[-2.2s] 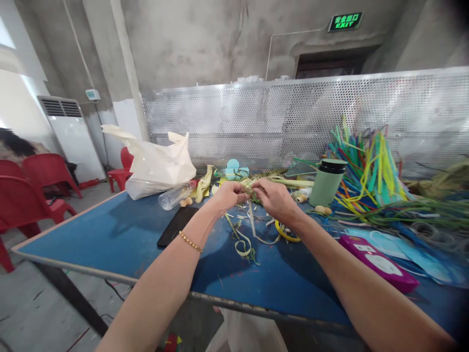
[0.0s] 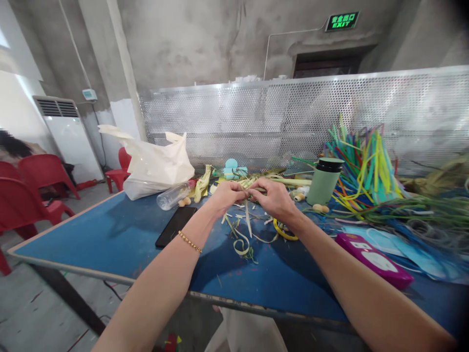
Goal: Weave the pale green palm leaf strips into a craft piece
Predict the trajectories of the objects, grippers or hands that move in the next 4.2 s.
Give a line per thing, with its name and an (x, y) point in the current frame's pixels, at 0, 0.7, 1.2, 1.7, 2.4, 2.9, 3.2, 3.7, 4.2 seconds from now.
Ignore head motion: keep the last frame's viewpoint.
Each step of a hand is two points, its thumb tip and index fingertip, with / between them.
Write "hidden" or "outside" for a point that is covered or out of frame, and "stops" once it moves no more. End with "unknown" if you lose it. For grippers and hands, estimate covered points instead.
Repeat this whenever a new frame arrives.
pale green palm leaf weaving: (247, 195) (247, 191) (251, 191) (251, 191) (247, 184) (246, 190) (244, 191) (242, 194) (239, 196)
left hand: (252, 195)/(246, 198) (249, 191)/(245, 197) (254, 200)/(251, 202) (254, 202)/(251, 203) (248, 183)/(244, 186) (253, 187)/(248, 190) (250, 186)/(245, 188) (253, 191)/(247, 194) (252, 189)/(247, 192)
right hand: (252, 191)/(250, 193) (254, 189)/(252, 193) (248, 190)/(253, 195) (247, 189)/(254, 195) (259, 181)/(254, 183) (251, 191)/(251, 196) (248, 193)/(250, 200) (249, 196)/(249, 201) (247, 197)/(247, 202)

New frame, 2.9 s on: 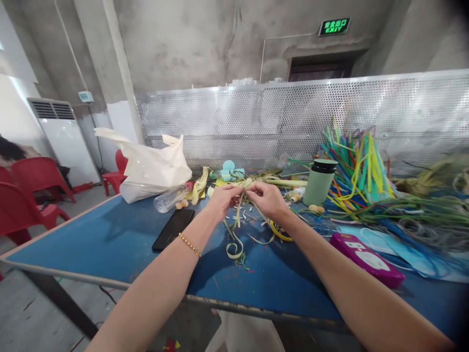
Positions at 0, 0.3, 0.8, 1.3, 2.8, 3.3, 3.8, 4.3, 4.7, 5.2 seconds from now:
pale green palm leaf weaving: (243, 192) (240, 192) (239, 195) (235, 198) (239, 196) (238, 196) (237, 197) (236, 198) (239, 196) (243, 194)
left hand: (249, 188)/(244, 192) (246, 188)/(241, 189) (249, 193)/(244, 196) (248, 191)/(244, 194) (243, 199)/(244, 197) (242, 198)/(242, 198) (247, 200)/(244, 198) (248, 197)/(242, 196) (251, 201)/(246, 196) (251, 195)/(245, 197)

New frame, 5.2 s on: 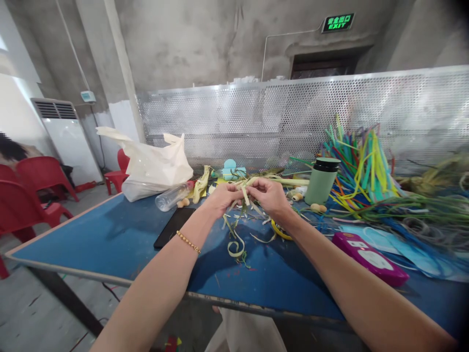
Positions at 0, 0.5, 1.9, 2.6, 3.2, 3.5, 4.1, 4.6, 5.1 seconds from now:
left hand: (253, 194)/(246, 196) (253, 200)/(249, 201) (253, 197)/(249, 201) (250, 195)/(248, 197) (252, 199)/(246, 201) (257, 203)/(252, 204) (254, 197)/(249, 200) (253, 199)/(249, 200) (249, 198)/(247, 199)
right hand: (244, 187)/(248, 192) (246, 190)/(248, 194) (247, 191)/(249, 196) (248, 188)/(251, 193) (248, 188)/(261, 199) (247, 193)/(250, 197) (248, 192)/(251, 192) stops

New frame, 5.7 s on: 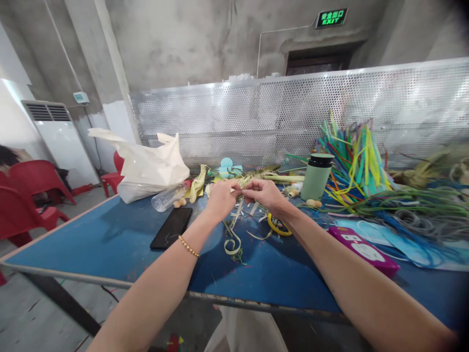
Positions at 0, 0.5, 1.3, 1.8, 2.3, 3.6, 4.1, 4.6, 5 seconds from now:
left hand: (239, 193)/(240, 194) (236, 196)/(237, 198) (237, 188)/(234, 195) (243, 198)/(240, 202) (248, 200)/(244, 202) (246, 198)/(248, 199) (250, 196)/(248, 203) unknown
right hand: (241, 193)/(244, 194) (241, 194)/(244, 196) (240, 193)/(243, 196) (242, 188)/(240, 192) (242, 188)/(246, 194) (243, 186)/(248, 191) (244, 187)/(246, 192) (243, 186)/(248, 193) (241, 194)/(248, 203)

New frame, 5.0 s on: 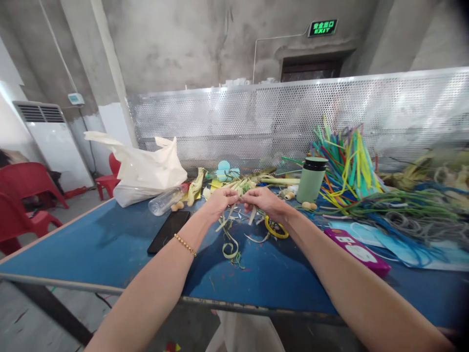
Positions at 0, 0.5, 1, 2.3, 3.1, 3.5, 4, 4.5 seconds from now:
right hand: (239, 198)/(246, 206) (237, 205)/(247, 209) (241, 205)/(246, 209) (242, 194)/(238, 196) (235, 207)/(231, 209) (240, 192)/(238, 189) (241, 189)/(242, 188) (238, 195)/(239, 195)

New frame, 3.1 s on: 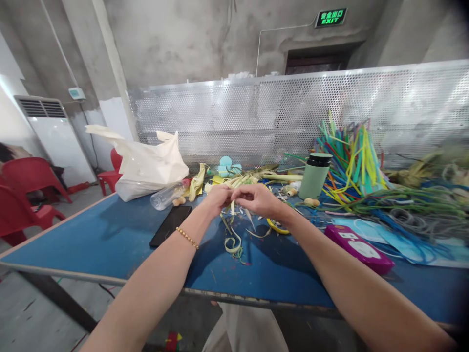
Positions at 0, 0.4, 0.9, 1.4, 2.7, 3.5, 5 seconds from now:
pale green palm leaf weaving: (233, 198) (240, 190) (243, 189) (239, 191) (241, 191) (242, 191) (230, 191)
right hand: (237, 202)/(233, 204) (242, 187)/(241, 184) (243, 184)/(245, 184) (240, 190)/(241, 190) (240, 191)/(243, 195) (241, 191)/(245, 196) (236, 194)/(235, 196)

